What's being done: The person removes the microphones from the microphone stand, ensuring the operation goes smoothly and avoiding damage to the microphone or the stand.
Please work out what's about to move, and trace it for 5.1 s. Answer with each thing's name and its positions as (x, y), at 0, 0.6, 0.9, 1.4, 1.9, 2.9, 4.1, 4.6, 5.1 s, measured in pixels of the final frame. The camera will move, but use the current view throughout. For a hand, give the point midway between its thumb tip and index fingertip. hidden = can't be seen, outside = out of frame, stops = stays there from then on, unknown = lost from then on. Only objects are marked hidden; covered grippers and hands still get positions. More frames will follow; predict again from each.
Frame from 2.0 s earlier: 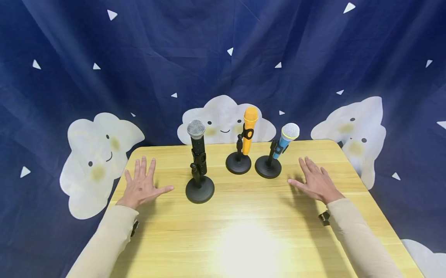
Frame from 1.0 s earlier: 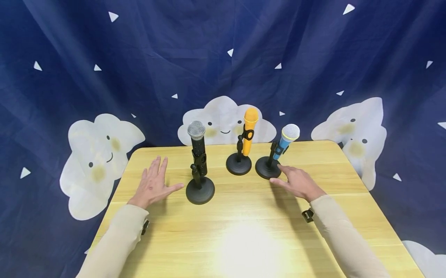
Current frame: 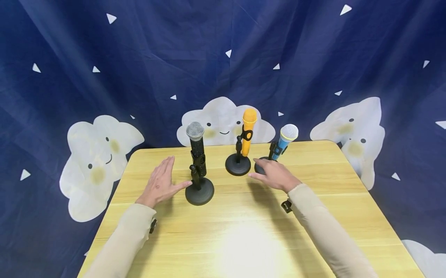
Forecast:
left hand: (180, 169) (183, 167) (185, 167) (187, 166) (189, 164) (193, 163) stops
right hand: (250, 167) (239, 164) (234, 162) (225, 161) (219, 158) (204, 149) (195, 146) stops

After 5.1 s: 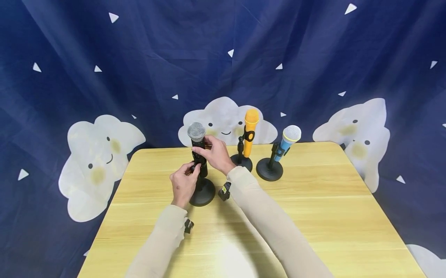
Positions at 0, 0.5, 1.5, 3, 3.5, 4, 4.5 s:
black microphone with silver mesh head: (199, 151) (200, 150) (200, 149) (199, 145) (199, 142) stops
right hand: (194, 144) (195, 144) (194, 144) (193, 138) (192, 136) (192, 133) (192, 130)

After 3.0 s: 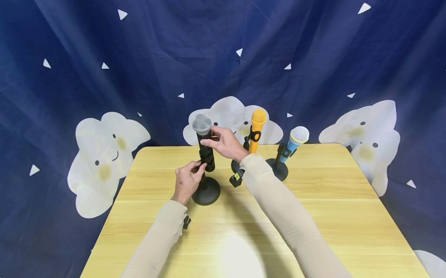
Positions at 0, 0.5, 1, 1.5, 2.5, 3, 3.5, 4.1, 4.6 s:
black microphone with silver mesh head: (206, 144) (205, 142) (205, 140) (206, 138) (205, 135) (205, 134) (205, 130) (206, 128) (208, 100)
right hand: (199, 137) (199, 135) (199, 133) (199, 129) (199, 125) (199, 123) (199, 119) (199, 119) (204, 90)

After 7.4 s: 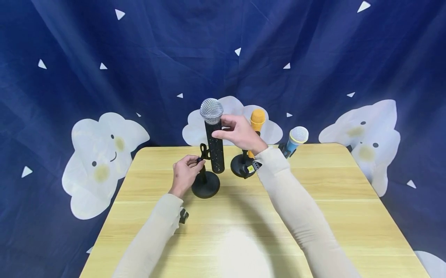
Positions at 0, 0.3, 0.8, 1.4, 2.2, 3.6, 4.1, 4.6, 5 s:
black microphone with silver mesh head: (215, 139) (215, 143) (215, 148) (217, 156) (218, 173) (217, 183) (216, 186) stops
black round-base microphone stand: (203, 172) (204, 172) (203, 170) (204, 166) (204, 159) (205, 153) stops
left hand: (200, 160) (202, 160) (201, 157) (201, 153) (202, 145) (203, 137) (203, 136) stops
right hand: (209, 129) (211, 132) (212, 139) (213, 147) (215, 159) (213, 169) (213, 172) stops

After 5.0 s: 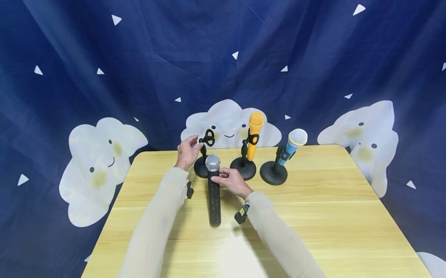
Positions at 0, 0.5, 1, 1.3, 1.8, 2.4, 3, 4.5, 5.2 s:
black microphone with silver mesh head: (214, 192) (214, 194) (214, 196) (214, 198) (216, 199) (217, 202) (216, 204) (216, 203) (217, 207)
left hand: (198, 139) (196, 146) (196, 152) (197, 155) (196, 160) (197, 171) (197, 176) (198, 174) (202, 170)
right hand: (211, 177) (210, 178) (211, 180) (211, 181) (212, 182) (212, 186) (212, 190) (214, 189) (223, 181)

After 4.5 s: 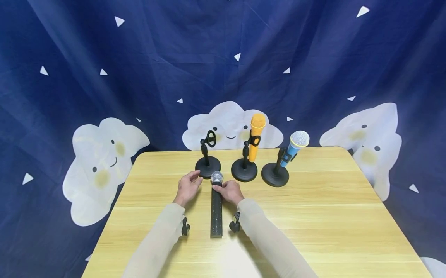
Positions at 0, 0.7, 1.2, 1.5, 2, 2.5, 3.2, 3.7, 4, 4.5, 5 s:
left hand: (199, 175) (204, 170) (211, 167) (215, 165) (222, 161) (228, 157) (236, 151) (240, 150) (242, 148) (242, 148) (239, 145)
right hand: (215, 190) (224, 182) (236, 175) (244, 168) (255, 157) (258, 148) (258, 135) (255, 130) (254, 130) (254, 132) (251, 134)

